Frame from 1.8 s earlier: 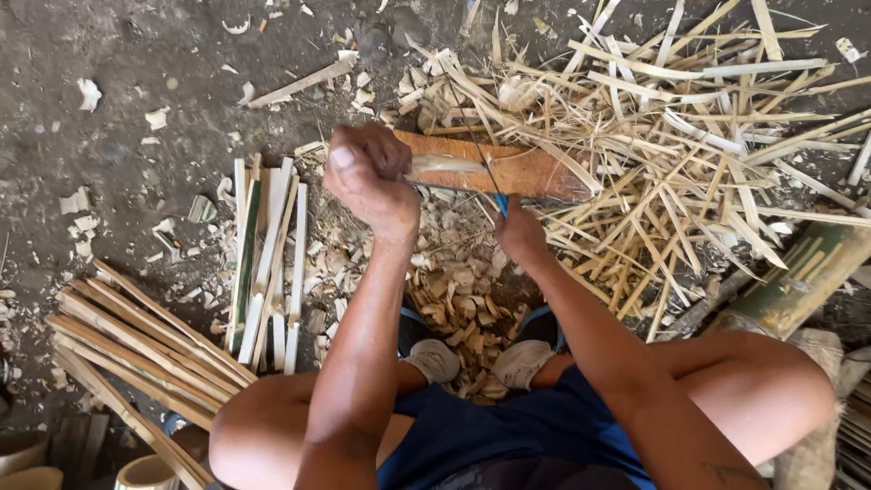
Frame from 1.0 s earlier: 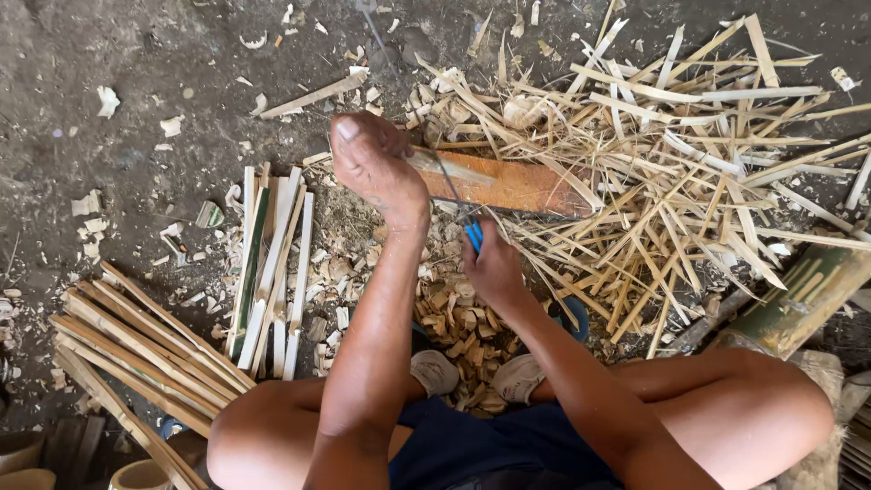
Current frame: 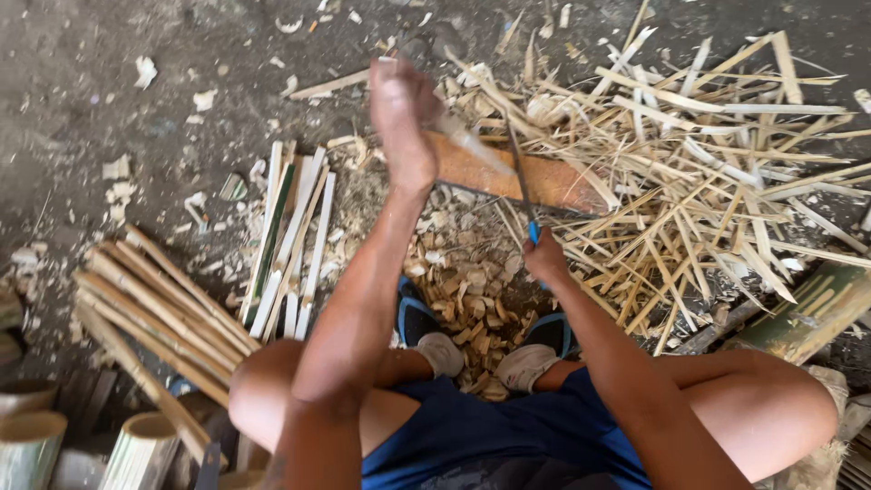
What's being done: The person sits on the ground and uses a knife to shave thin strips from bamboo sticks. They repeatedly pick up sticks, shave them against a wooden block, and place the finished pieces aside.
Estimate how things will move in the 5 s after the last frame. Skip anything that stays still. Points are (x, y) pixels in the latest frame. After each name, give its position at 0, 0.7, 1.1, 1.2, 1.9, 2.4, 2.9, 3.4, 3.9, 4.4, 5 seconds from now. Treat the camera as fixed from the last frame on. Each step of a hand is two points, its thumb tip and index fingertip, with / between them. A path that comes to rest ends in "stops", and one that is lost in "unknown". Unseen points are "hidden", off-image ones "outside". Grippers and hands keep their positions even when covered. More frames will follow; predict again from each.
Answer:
long knife with blue handle: (520, 177) (421, 221) (365, 272) (351, 272) (345, 243) (431, 153) (544, 145) (511, 107) (489, 108) (497, 103) (500, 115)
pale bamboo stick: (456, 133) (362, 292) (372, 409) (373, 406) hidden hidden hidden hidden hidden hidden hidden
pale bamboo stick: (317, 255) (317, 255) (317, 255) (317, 255) (340, 290) (324, 138) (461, 88) (493, 133) (462, 114) (472, 108) (471, 116)
left hand: (396, 87)/(414, 77) (365, 175)/(355, 151) (369, 322)/(367, 315) (365, 331)/(361, 325) (345, 311)/(333, 293) (345, 161)/(318, 142) (433, 14)/(447, 12) (453, 103)/(475, 96) (457, 107)/(480, 104) (465, 99)/(486, 96) (459, 115)/(482, 109)
right hand: (528, 243)/(537, 241) (456, 269)/(464, 264) (423, 308)/(432, 305) (414, 309)/(423, 306) (399, 289)/(406, 285) (472, 245)/(474, 237) (552, 237)/(559, 227) (537, 199)/(542, 180) (534, 202)/(536, 187) (527, 199)/(529, 188) (522, 211)/(530, 201)

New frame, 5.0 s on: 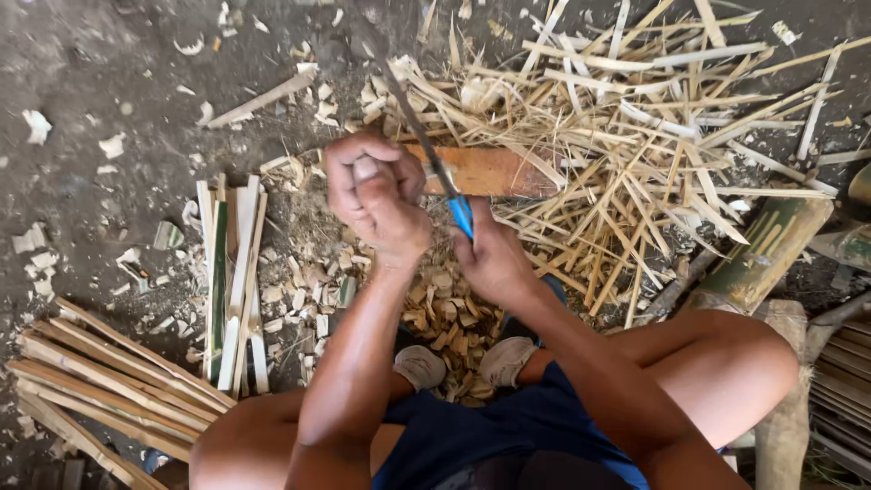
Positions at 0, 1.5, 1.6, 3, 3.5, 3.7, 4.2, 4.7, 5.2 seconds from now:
long knife with blue handle: (419, 133) (456, 180) (462, 189) (416, 151) (431, 171) (447, 174) (405, 184) (454, 176) (433, 172)
pale bamboo stick: (381, 167) (361, 157) (367, 170) (375, 148) (378, 162) (373, 174) (334, 164) (358, 170) (384, 149)
left hand: (366, 171)/(392, 157) (288, 142)/(310, 138) (292, 146)/(314, 141) (360, 115)/(362, 111) (337, 139)/(352, 126) (327, 139)/(343, 130) (253, 133)/(274, 120) (298, 136)/(329, 127) (370, 120)/(355, 91)
right hand: (462, 232)/(468, 219) (468, 227)/(479, 208) (473, 230)/(486, 209) (458, 220)/(460, 207) (458, 221)/(466, 206) (466, 228)/(475, 217) (452, 231)/(458, 221) (478, 250)/(486, 238) (463, 239)/(471, 223)

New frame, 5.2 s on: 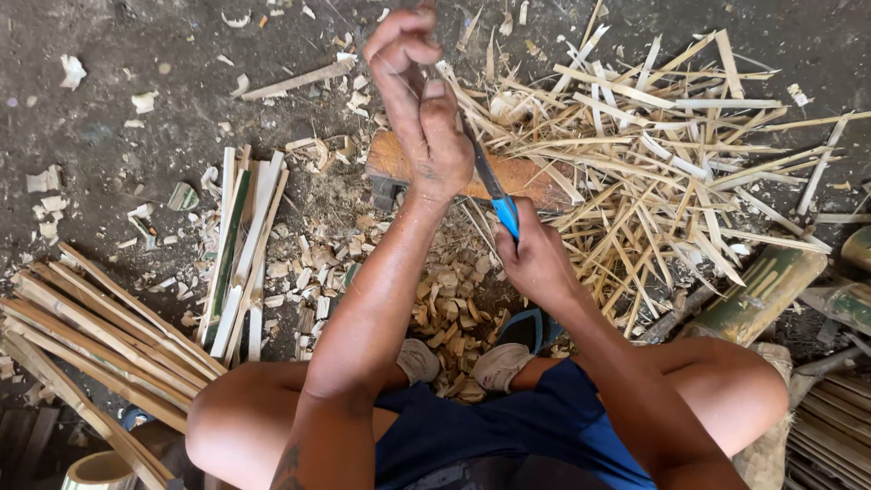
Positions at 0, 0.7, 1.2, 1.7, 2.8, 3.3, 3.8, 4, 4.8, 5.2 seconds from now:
long knife with blue handle: (478, 157) (491, 165) (500, 169) (484, 180) (489, 190) (554, 184) (502, 178) (494, 172) (487, 170) (500, 172)
pale bamboo stick: (456, 116) (447, 83) (468, 65) (431, 152) (438, 148) (468, 262) (438, 104) (433, 122) (437, 144) (433, 144)
left hand: (443, 88)/(436, 56) (440, 73)/(440, 47) (481, 68)/(484, 32) (373, 116)/(399, 121) (377, 119)/(405, 101) (479, 189)/(480, 190) (459, 104)/(453, 82) (411, 88)/(409, 64) (407, 124)/(407, 119) (391, 138)/(401, 108)
right hand: (498, 225)/(507, 212) (506, 220)/(515, 208) (514, 212)/(524, 193) (496, 226)/(505, 214) (503, 239)/(513, 224) (538, 227)/(546, 227) (511, 250)/(523, 240) (501, 248)/(511, 237) (494, 225)/(505, 212) (512, 239)/(524, 229)

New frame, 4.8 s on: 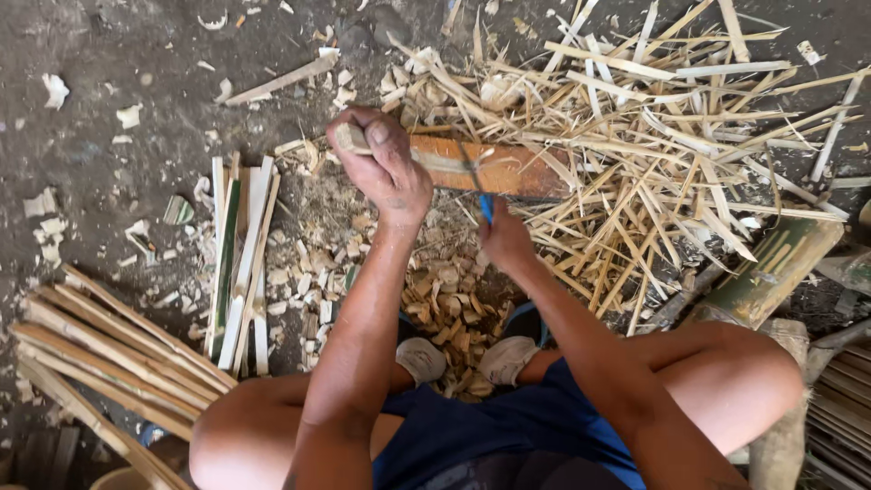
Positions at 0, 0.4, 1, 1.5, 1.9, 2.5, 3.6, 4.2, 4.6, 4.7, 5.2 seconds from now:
long knife with blue handle: (471, 170) (485, 170) (480, 168) (489, 170) (485, 173) (462, 164) (433, 160) (473, 160) (464, 168) (449, 162) (351, 231)
pale bamboo stick: (408, 155) (403, 156) (410, 159) (414, 165) (411, 167) (410, 150) (400, 156) (386, 149) (393, 114) (369, 122) (338, 358)
left hand: (375, 139)/(377, 132) (359, 155)/(369, 122) (356, 135)/(375, 134) (358, 164)/(379, 127) (353, 149)/(374, 127) (385, 149)/(391, 130) (363, 135)/(372, 126) (341, 135)/(351, 144) (357, 75)/(349, 33) (346, 63)/(331, 36) (313, 236)/(302, 203)
right hand: (481, 225)/(492, 211) (502, 237)/(513, 225) (491, 226)/(503, 212) (497, 234)/(512, 214) (493, 237)/(505, 218) (479, 230)/(485, 220) (458, 225)/(466, 213) (481, 226)/(491, 218) (482, 232)/(490, 232) (478, 232)/(482, 228) (408, 276)/(419, 267)

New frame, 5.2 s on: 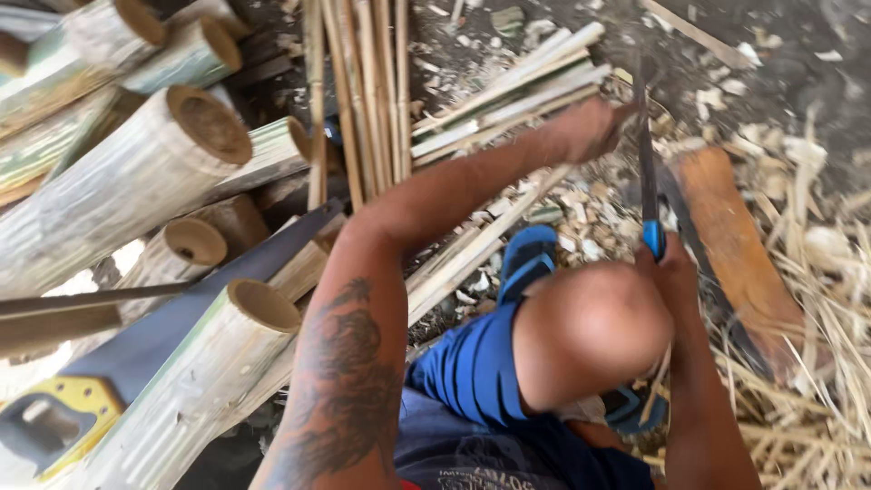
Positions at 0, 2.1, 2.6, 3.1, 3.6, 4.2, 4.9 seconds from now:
long knife with blue handle: (646, 163) (826, 212) outside outside outside outside (836, 128)
green-skinned bamboo stick: (506, 91) (861, 123) outside outside outside outside outside
left hand: (610, 133)/(639, 101) outside outside outside outside outside outside
right hand: (635, 243)/(648, 247) (733, 289)/(747, 286) (782, 282)/(814, 272) (841, 248)/outside (809, 242)/(829, 237) (802, 230)/(821, 228) (775, 228)/(788, 226)

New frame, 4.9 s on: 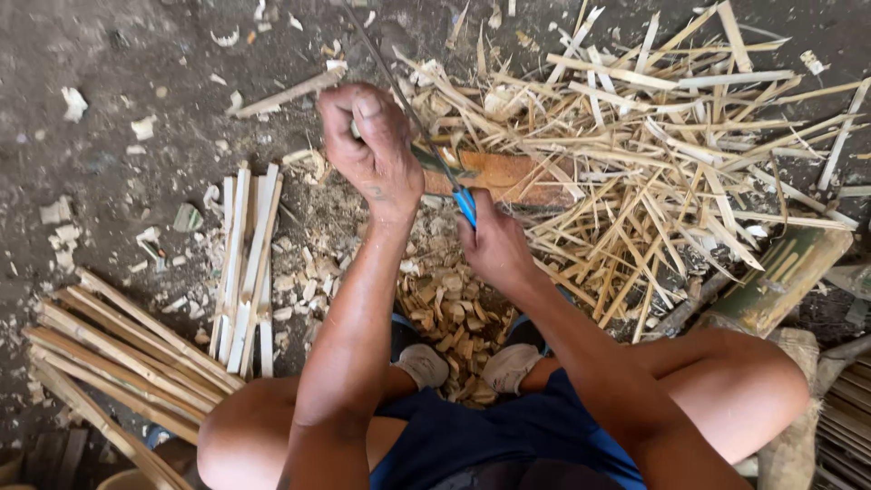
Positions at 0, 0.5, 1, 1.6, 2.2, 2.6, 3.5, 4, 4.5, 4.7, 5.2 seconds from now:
long knife with blue handle: (425, 136) (459, 177) (489, 161) (476, 139) (458, 146) (463, 159) (496, 177) (477, 177) (471, 169) (475, 176) (464, 157)
green-skinned bamboo stick: (415, 154) (407, 145) (432, 149) (442, 169) (436, 172) (425, 171) (407, 166) (427, 133) (415, 114) (415, 121) (411, 120)
left hand: (369, 105)/(378, 103) (356, 88)/(369, 94) (418, 127)/(407, 109) (444, 151)/(435, 143) (422, 158)/(421, 147) (386, 164)/(388, 150) (343, 153)/(367, 142) (431, 128)/(448, 130) (423, 109)/(438, 109) (420, 107)/(432, 106) (419, 124)/(431, 120)
right hand: (474, 213)/(480, 202) (483, 230)/(493, 220) (508, 238)/(519, 223) (513, 221)/(515, 199) (492, 233)/(501, 223) (485, 239)/(492, 229) (513, 245)/(521, 235) (490, 230)/(497, 217) (485, 221)/(493, 209) (487, 222)/(496, 212) (485, 213)/(490, 197)

